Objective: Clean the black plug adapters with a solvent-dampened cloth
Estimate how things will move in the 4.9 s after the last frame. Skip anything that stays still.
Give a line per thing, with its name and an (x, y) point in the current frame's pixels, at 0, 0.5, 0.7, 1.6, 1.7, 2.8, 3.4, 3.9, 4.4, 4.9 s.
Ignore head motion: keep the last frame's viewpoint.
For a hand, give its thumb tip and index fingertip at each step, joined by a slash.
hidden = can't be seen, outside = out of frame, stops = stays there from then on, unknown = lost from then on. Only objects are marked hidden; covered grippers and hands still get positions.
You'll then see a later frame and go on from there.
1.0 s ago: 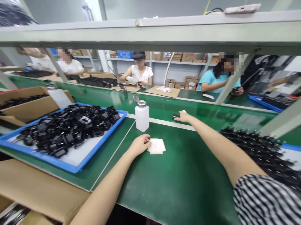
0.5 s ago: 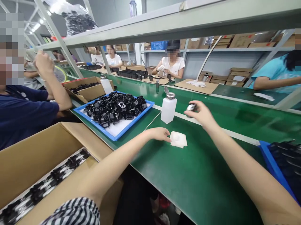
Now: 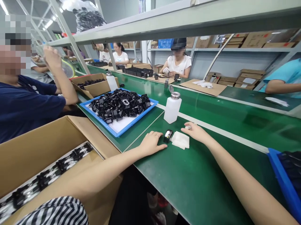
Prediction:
white cleaning cloth: (181, 140) (177, 129) (169, 129) (176, 127) (174, 129) (182, 138) stops
black two-pin plug cap: hidden hidden hidden hidden hidden hidden hidden (137, 112) (173, 125) (169, 131)
left hand: (166, 146)/(163, 136) (170, 145)/(169, 132) (170, 145)/(168, 134) (169, 146)/(169, 132) (169, 145)/(168, 133) (141, 118)/(142, 111) (132, 116)/(130, 110) (140, 113)/(140, 112) (171, 128)/(170, 125) (167, 137)/(167, 128)
right hand: (181, 130)/(181, 127) (180, 126)/(183, 129) (172, 132)/(175, 134) (180, 126)/(182, 129) (176, 129)/(178, 131) (188, 126)/(187, 124) (185, 128)/(184, 126) (188, 125)/(186, 123) (175, 127)/(173, 125) (170, 132)/(169, 129)

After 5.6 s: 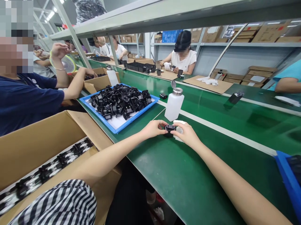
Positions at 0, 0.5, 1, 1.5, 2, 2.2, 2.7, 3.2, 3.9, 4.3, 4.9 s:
black adapter body: (169, 133) (170, 133) (170, 131) (170, 131) (170, 131) (171, 131) (172, 132) (171, 131) (168, 131) (168, 132) (174, 125)
black two-pin plug cap: (170, 128) (170, 128) (170, 127) (171, 127) (170, 128) (171, 128) (172, 128) (171, 127) (169, 124) (169, 124) (176, 112)
black adapter body: (163, 96) (163, 96) (163, 96) (163, 96) (163, 96) (163, 96) (163, 96) (163, 96) (219, 116) (215, 113) (188, 125)
left hand: (167, 132)/(168, 126) (167, 132)/(166, 128) (167, 133)/(165, 128) (165, 132)/(165, 128) (166, 132)/(167, 129) (168, 135)/(166, 130) (167, 135)/(167, 130) (168, 135)/(166, 131) (172, 130)/(173, 127) (172, 131)/(173, 127) (179, 119)/(178, 114)
right hand: (170, 131)/(170, 127) (172, 131)/(171, 126) (173, 132)/(175, 130) (172, 132)/(174, 130) (171, 134)/(174, 134) (173, 133)/(175, 131) (175, 134)/(176, 132) (175, 132)/(173, 128) (212, 118)/(222, 116) (200, 114)/(205, 111) (171, 139)/(181, 115)

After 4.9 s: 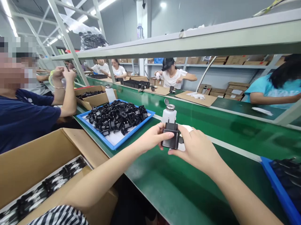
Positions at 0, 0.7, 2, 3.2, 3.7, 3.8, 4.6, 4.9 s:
black adapter body: (170, 139) (174, 167) hidden hidden hidden hidden hidden hidden
white cleaning cloth: (182, 146) (182, 146) (182, 146) (182, 146) (186, 140) (187, 138) (194, 130) (187, 128)
black two-pin plug cap: (171, 127) (175, 143) hidden hidden hidden hidden hidden hidden
left hand: (174, 134)/(172, 129) (178, 160)/(185, 156) (202, 199)/(207, 184) (165, 161)/(165, 144) unknown
right hand: (169, 153)/(175, 130) (173, 162)/(184, 157) unknown

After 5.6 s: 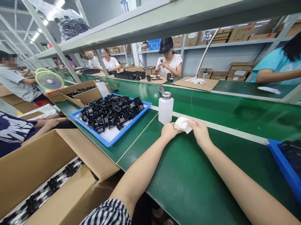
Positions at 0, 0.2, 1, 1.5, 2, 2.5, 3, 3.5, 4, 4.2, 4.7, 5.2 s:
white cleaning cloth: (183, 124) (195, 120) (186, 130) (180, 136) stops
black adapter body: (178, 128) (179, 126) (173, 137) (165, 143) (163, 145) (154, 153) (154, 153) (154, 153) (154, 153) (154, 153) (154, 153) (155, 150)
black two-pin plug cap: hidden hidden hidden hidden (108, 119) (149, 131) (157, 143) (156, 147) stops
left hand: (182, 131)/(178, 129) (182, 130)/(178, 130) (173, 146)/(169, 141) (110, 127)/(109, 120) (103, 117)/(106, 115) (146, 128)/(146, 128) (154, 144)/(156, 142) (152, 147)/(154, 145) (152, 147)/(154, 146) (153, 148)/(154, 146) (152, 146)/(154, 145) (153, 154)/(151, 148)
right hand: (188, 121)/(184, 119) (201, 117)/(197, 114) unknown

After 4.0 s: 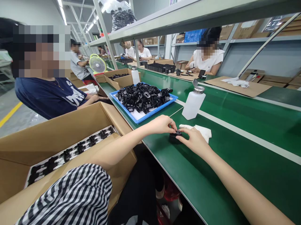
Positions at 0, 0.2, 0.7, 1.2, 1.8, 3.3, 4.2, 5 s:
left hand: (175, 132)/(176, 132) (176, 133)/(177, 132) (175, 132)/(176, 131) (174, 139)/(172, 134) (174, 140)/(171, 135) (175, 147)/(182, 139) (184, 148)/(181, 146) (183, 147)/(180, 146)
right hand: (177, 135)/(176, 131) (177, 135)/(177, 131) (176, 138)/(179, 135) (176, 138)/(180, 136) (177, 139)/(178, 138) (178, 141)/(180, 136) unknown

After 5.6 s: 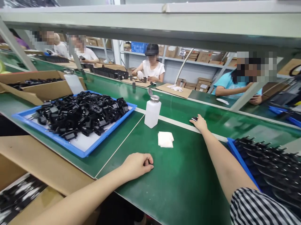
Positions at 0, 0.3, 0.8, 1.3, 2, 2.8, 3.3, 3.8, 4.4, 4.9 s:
white cleaning cloth: (166, 139) (166, 139) (166, 139) (160, 133) (162, 134) (152, 156) (163, 154) stops
black adapter body: (194, 119) (179, 115) (150, 143) (150, 144) (148, 144) (143, 148) (150, 147) (150, 147) (147, 146) (152, 147)
black two-pin plug cap: hidden hidden hidden hidden hidden hidden (101, 129) (154, 137) (152, 141) (152, 140)
left hand: (152, 165)/(151, 166) (151, 157)/(150, 156) (152, 153)/(143, 142) (154, 151)/(147, 137) (151, 149)/(147, 145) (146, 150)/(145, 139) (100, 131)/(104, 130) (145, 134)/(146, 131) (152, 150)/(149, 138) (151, 147)/(148, 142)
right hand: (190, 119)/(197, 114) (170, 118)/(177, 111) (162, 130)/(164, 123) (159, 131)/(159, 124) (164, 126)/(161, 126) (154, 139)/(149, 138) (170, 127)/(169, 123) (153, 141)/(151, 136) (152, 143)/(149, 138) (154, 145)/(151, 140)

